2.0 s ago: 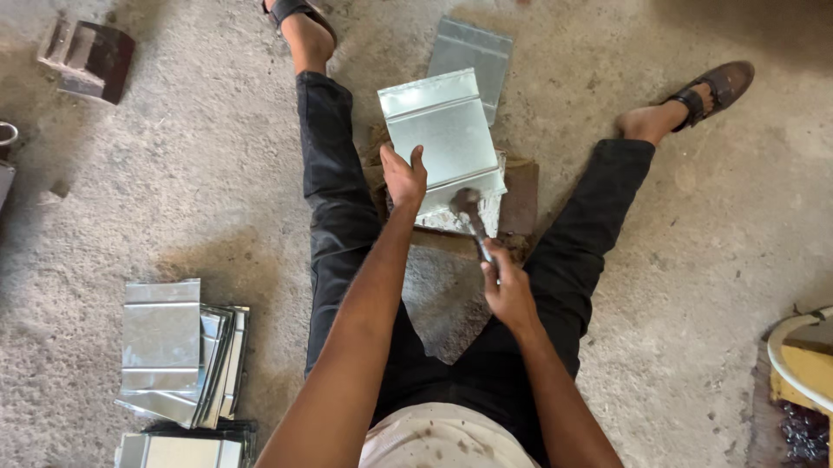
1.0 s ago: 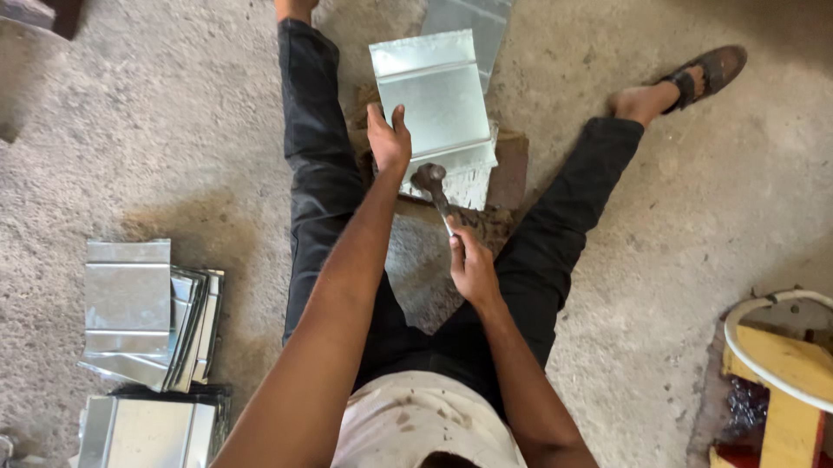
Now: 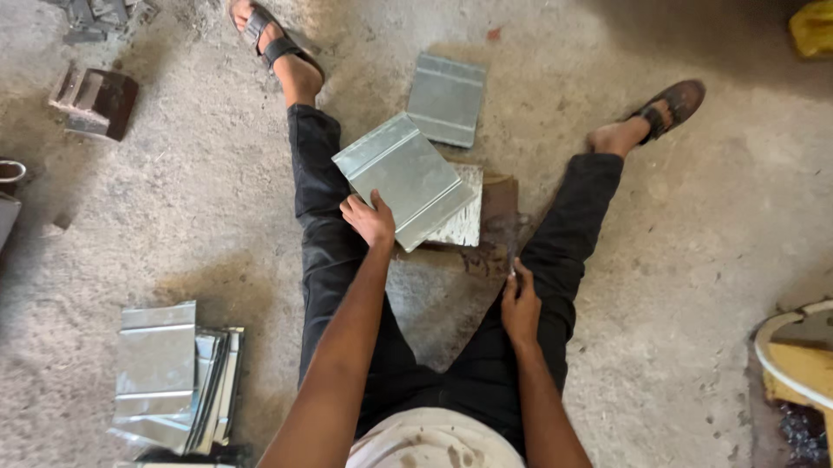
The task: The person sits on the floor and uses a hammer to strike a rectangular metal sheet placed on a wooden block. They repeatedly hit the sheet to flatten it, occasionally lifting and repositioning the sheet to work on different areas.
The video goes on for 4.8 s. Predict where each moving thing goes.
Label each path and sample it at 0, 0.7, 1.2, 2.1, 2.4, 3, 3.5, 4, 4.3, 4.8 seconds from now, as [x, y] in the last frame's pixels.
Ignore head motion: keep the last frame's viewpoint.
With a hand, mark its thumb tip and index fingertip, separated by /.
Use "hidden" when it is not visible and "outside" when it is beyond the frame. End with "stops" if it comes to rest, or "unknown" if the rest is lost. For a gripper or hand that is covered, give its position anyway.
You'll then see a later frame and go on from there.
ridged rectangular metal sheet: [404, 181] [422, 209] [406, 192] [412, 194] [412, 192] [412, 192] [414, 191] [417, 196] stops
ball-peen hammer: [512, 251] [506, 261] [505, 251] [695, 311] [549, 293] [681, 395] [733, 328] [516, 241] [730, 403] [696, 276]
left hand: [377, 193]/[363, 198] [386, 197]/[365, 192] [371, 208]/[362, 200] [389, 210]/[374, 198] stops
right hand: [510, 272]/[516, 255] [501, 285]/[513, 264] [495, 293]/[496, 283] [622, 346]/[569, 319] [516, 298]/[513, 297] [586, 341]/[570, 315] [659, 357]/[621, 319] [525, 287]/[510, 305] [649, 382]/[617, 335] [616, 304]/[586, 308]

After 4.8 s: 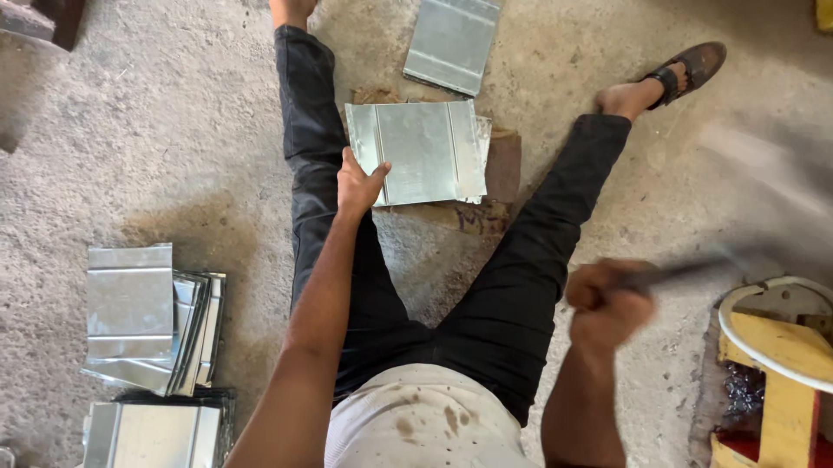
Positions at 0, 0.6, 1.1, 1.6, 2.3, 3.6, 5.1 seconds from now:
ridged rectangular metal sheet: [415, 152] [414, 156] [415, 159] [419, 161] [418, 160] [423, 166] [422, 177]
ball-peen hammer: [716, 263] [633, 227] [499, 200] [513, 233] [483, 206] [506, 207] [509, 175]
left hand: [386, 165]/[353, 148] [387, 169]/[360, 157] [386, 169]/[360, 156] [389, 174]/[362, 162] [392, 175]/[362, 159] [395, 181]/[366, 170] [393, 191]/[367, 181]
right hand: [633, 286]/[594, 285] [592, 268]/[561, 273] [500, 250]/[488, 264] [491, 255]/[491, 258] [493, 243]/[489, 255] [491, 240]/[493, 249] [522, 230]/[508, 248]

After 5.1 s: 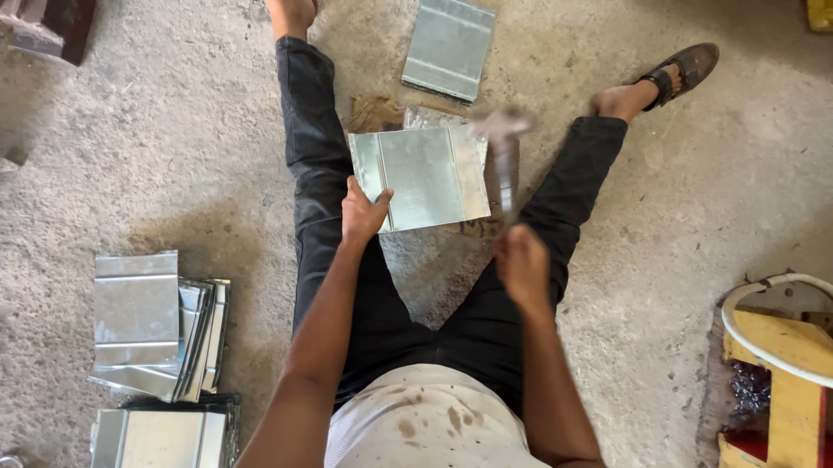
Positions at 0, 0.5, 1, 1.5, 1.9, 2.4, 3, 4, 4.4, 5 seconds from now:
ridged rectangular metal sheet: [419, 178] [419, 181] [419, 189] [421, 187] [420, 190] [421, 191] [423, 187] [422, 192] stops
ball-peen hammer: [505, 175] [488, 193] [716, 329] [725, 203] [477, 197] [666, 293] [725, 309] [520, 155] [680, 266] [694, 246]
right hand: [519, 230]/[505, 249] [487, 236]/[485, 247] [618, 300]/[594, 261] [645, 255]/[596, 263] [493, 228]/[496, 239] [569, 282]/[568, 237] [653, 297]/[630, 256] [524, 216]/[508, 234] [589, 252]/[568, 233] [592, 244]/[573, 219]

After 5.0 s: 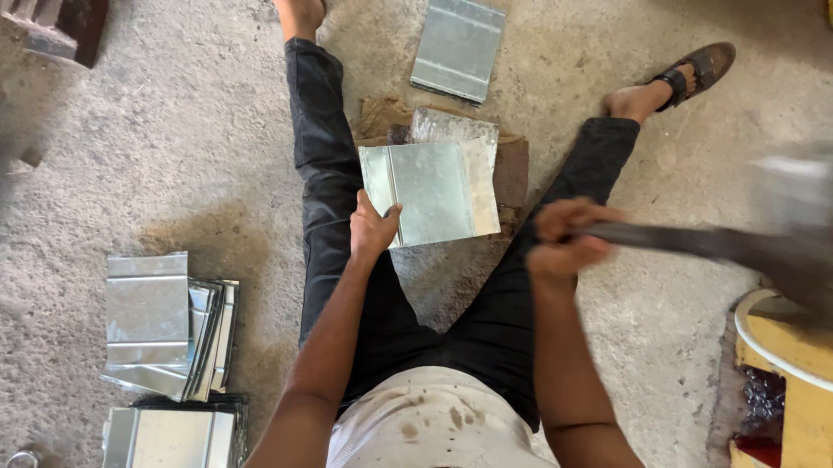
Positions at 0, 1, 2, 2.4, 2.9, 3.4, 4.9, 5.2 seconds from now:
ridged rectangular metal sheet: [429, 194] [431, 192] [423, 141] [427, 147] [433, 173] [407, 146] [418, 143] [418, 148]
ball-peen hammer: [703, 243] [514, 157] [528, 228] [503, 241] [497, 240] [562, 229] [599, 239] [678, 398]
left hand: [400, 206]/[370, 194] [406, 205]/[373, 192] [384, 170]/[366, 168] [375, 167]/[366, 167] [399, 176]/[366, 167] [359, 152]/[334, 157] [383, 158]/[354, 144] [382, 160]/[355, 146]
right hand: [597, 242]/[579, 217] [514, 214]/[502, 229] [515, 251]/[506, 266] [499, 259]/[493, 273] [494, 259]/[489, 274] [530, 264]/[525, 274] [557, 282]/[550, 268] [600, 338]/[581, 308]

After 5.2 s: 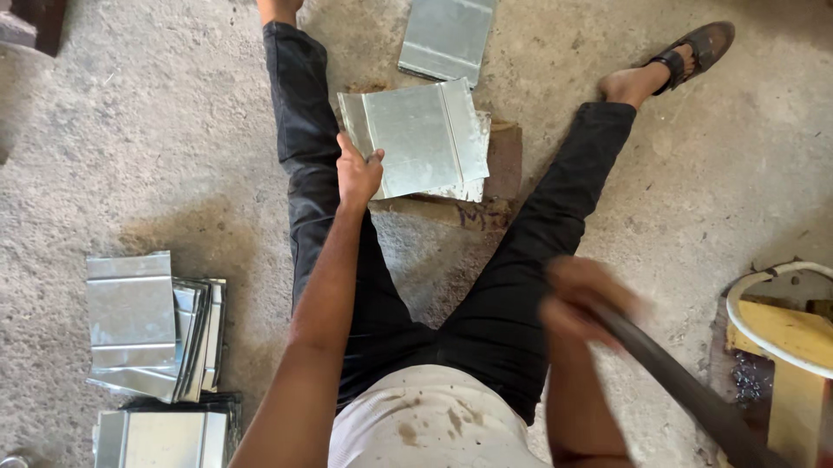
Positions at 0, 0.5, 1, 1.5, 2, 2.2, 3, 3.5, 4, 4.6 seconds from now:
ridged rectangular metal sheet: [414, 139] [412, 143] [411, 142] [414, 141] [409, 143] [410, 138] [410, 148] [410, 150] [412, 163] [414, 169]
ball-peen hammer: [677, 380] [736, 292] [526, 195] [482, 207] [712, 351] [478, 194] [565, 163] [472, 209] [673, 308] [726, 368]
left hand: [379, 152]/[351, 139] [377, 155]/[348, 141] [374, 154]/[347, 141] [379, 153]/[350, 139] [374, 154]/[347, 142] [375, 149]/[348, 135] [375, 160]/[345, 144] [374, 163]/[347, 148] [375, 173]/[349, 162] [379, 178]/[353, 166]
right hand: [598, 323]/[580, 294] [674, 325]/[630, 285] [538, 240]/[521, 256] [481, 241]/[486, 249] [624, 317]/[578, 269] [488, 231]/[481, 245] [559, 224]/[538, 240] [474, 242]/[479, 251] [589, 295]/[574, 257] [609, 325]/[584, 291]

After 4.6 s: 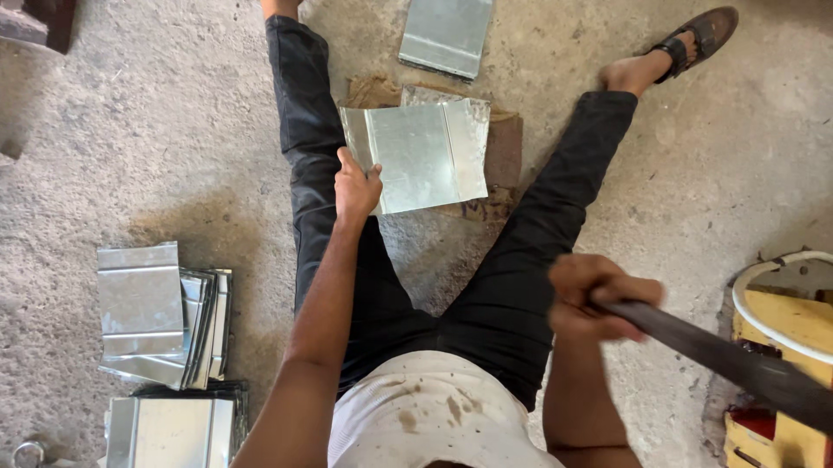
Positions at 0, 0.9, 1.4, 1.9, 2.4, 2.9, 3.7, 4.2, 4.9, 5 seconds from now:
ball-peen hammer: [722, 354] [481, 189] [610, 258] [744, 310] [648, 164] [499, 178] [661, 156] [499, 159] [575, 125] [726, 173]
left hand: [379, 167]/[352, 155] [378, 167]/[350, 152] [379, 170]/[353, 158] [382, 172]/[357, 162] [381, 174]/[356, 164] [381, 171]/[355, 156] [381, 174]/[358, 164] [380, 174]/[355, 162] [383, 179]/[360, 168] [383, 177]/[360, 170]
right hand: [606, 311]/[582, 278] [487, 228]/[485, 243] [540, 251]/[527, 236] [672, 312]/[643, 266] [611, 235]/[575, 239] [508, 218]/[505, 236] [620, 222]/[582, 222] [509, 206]/[503, 222] [575, 188]/[548, 206] [654, 231]/[612, 214]

